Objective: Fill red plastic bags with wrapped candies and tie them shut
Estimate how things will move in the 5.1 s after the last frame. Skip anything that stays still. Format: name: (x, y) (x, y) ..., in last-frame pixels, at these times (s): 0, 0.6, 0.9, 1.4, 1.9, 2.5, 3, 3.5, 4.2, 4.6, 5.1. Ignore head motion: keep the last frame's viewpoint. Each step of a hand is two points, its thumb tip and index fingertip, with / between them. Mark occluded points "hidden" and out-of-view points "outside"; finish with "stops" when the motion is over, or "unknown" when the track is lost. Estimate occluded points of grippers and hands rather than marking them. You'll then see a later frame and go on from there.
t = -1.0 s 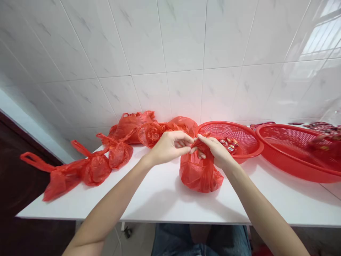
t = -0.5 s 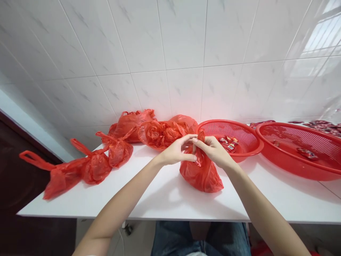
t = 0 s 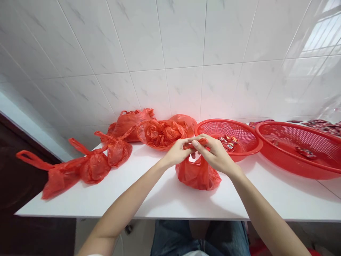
red plastic bag of candies: (199, 173) (198, 176) (196, 172) (196, 167) (179, 201) (81, 124) (102, 149) stops
red plastic bag: hidden hidden hidden hidden hidden hidden hidden (173, 133) (173, 134) (164, 126) (161, 122)
left hand: (201, 152)/(202, 149) (192, 156)/(193, 147) (177, 148)/(178, 140) (171, 145)/(170, 142) (189, 180)/(182, 149) (67, 108)/(70, 111) (111, 139)/(106, 139) (175, 139)/(177, 130) (175, 134)/(174, 133) (156, 112)/(157, 115) (137, 108)/(149, 109)
right hand: (193, 141)/(190, 149) (198, 147)/(190, 150) (203, 153)/(194, 149) (217, 148)/(207, 150) (179, 157)/(180, 174) (190, 157)/(190, 163) (191, 161)/(191, 166) (195, 158)/(195, 163) (181, 161)/(174, 147) (178, 154)/(177, 150) (184, 154)/(181, 148)

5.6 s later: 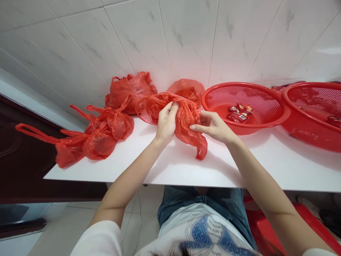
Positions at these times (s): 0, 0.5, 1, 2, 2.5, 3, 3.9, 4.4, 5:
red plastic bag: (189, 124) (201, 121) (201, 129) (184, 135) (198, 136) (203, 139) (219, 144) (213, 140) (208, 139)
red plastic colander basket: (245, 107) (245, 107) (245, 107) (245, 107) (245, 107) (245, 107) (245, 107) (236, 71) (238, 53)
bunch of wrapped candies: (240, 113) (240, 113) (240, 113) (240, 113) (240, 113) (240, 113) (240, 113) (223, 93) (214, 107)
left hand: (179, 100)/(183, 108) (191, 128)/(190, 126) (189, 133)/(191, 109) (171, 128)/(170, 127) (182, 157)/(199, 143) (156, 135)/(177, 122) (198, 134)/(201, 129) (183, 131)/(190, 125) (180, 132)/(189, 124)
right hand: (193, 127)/(192, 124) (213, 106)/(214, 108) (208, 113)/(208, 114) (218, 131)/(210, 123) (221, 126)/(218, 120) (244, 140)/(235, 149) (246, 123)/(247, 129) (242, 119)/(247, 119) (243, 113)/(245, 112)

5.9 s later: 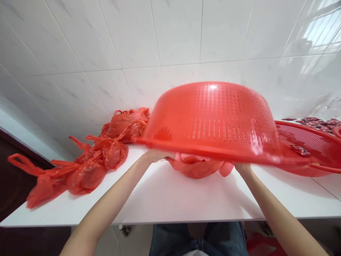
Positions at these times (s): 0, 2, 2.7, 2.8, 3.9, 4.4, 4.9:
red plastic bag: (197, 166) (190, 170) (190, 170) (190, 170) (195, 171) (190, 167) (183, 170)
red plastic colander basket: (213, 124) outside (299, 144) (302, 146) (292, 147) stops
red plastic colander basket: (304, 148) hidden (212, 138) stops
bunch of wrapped candies: hidden (189, 168) (189, 168) (189, 168) (190, 169) (185, 169) (183, 173)
bunch of wrapped candies: (300, 150) hidden (217, 142) stops
right hand: (227, 140)/(225, 141) outside (296, 158)/(301, 160) (301, 159)/(303, 163) (232, 177)/(228, 170) (225, 166)/(221, 164) (215, 152)/(207, 157)

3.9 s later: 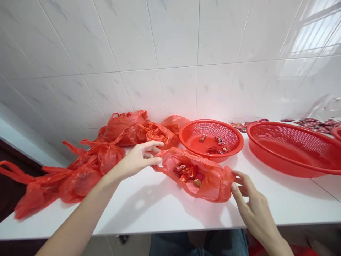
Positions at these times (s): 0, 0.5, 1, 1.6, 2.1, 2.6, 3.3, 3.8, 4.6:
red plastic bag: (194, 176) (189, 172) (182, 176) (183, 179) (184, 179) (190, 166) (179, 184) (182, 185) (187, 177)
bunch of wrapped candies: (189, 174) (183, 174) (182, 179) (180, 186) (184, 183) hidden hidden hidden hidden
left hand: (165, 159)/(164, 146) (155, 151)/(153, 140) (159, 135)/(159, 131) (195, 157)/(190, 162) (198, 156)/(191, 159) (158, 130)/(160, 139) (193, 144)/(193, 150) (187, 140)/(188, 145) (182, 167)/(190, 166)
right hand: (233, 183)/(228, 175) (226, 171)/(221, 169) (214, 156)/(206, 162) (200, 155)/(195, 151) (193, 156)/(186, 144) (216, 129)/(214, 134) (181, 152)/(184, 154) (180, 147)/(192, 160) (184, 147)/(180, 154)

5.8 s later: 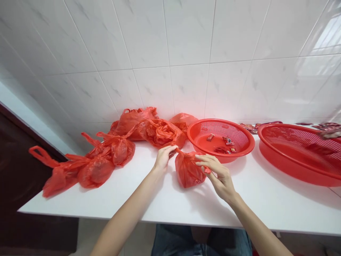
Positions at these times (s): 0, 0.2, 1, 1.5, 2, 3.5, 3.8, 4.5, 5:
red plastic bag: (190, 169) (189, 171) (129, 137) hidden hidden (92, 146) stops
red plastic bag: hidden hidden hidden hidden hidden (160, 131) (147, 124) (125, 121) (169, 140)
left hand: (179, 146)/(177, 150) (177, 147)/(174, 152) (117, 111)/(115, 114) unknown
right hand: (203, 169)/(195, 166) (209, 168)/(200, 168) (211, 168)/(209, 164) (218, 180)/(216, 186) (218, 181)/(216, 187) (170, 162)/(167, 145) (168, 157)/(168, 142) (175, 146)/(171, 138) (200, 132)/(187, 137)

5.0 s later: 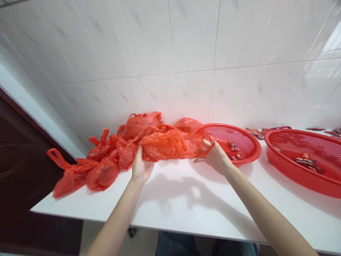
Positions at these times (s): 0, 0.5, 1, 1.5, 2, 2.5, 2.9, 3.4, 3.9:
red plastic bag: (173, 145) (195, 163) (197, 185) (209, 187) (221, 185) (200, 185) (199, 181) (206, 187) (219, 182)
left hand: (143, 141)/(152, 138) (167, 154)/(171, 157) (213, 169)/(208, 179) (182, 179)/(187, 181) unknown
right hand: (204, 138)/(191, 142) (231, 158)/(233, 159) (221, 167)/(223, 169) (243, 163)/(245, 168) (256, 169)/(243, 162) (210, 187)/(204, 177) (235, 182)/(221, 174) (223, 186)/(215, 184) (240, 176)/(236, 175)

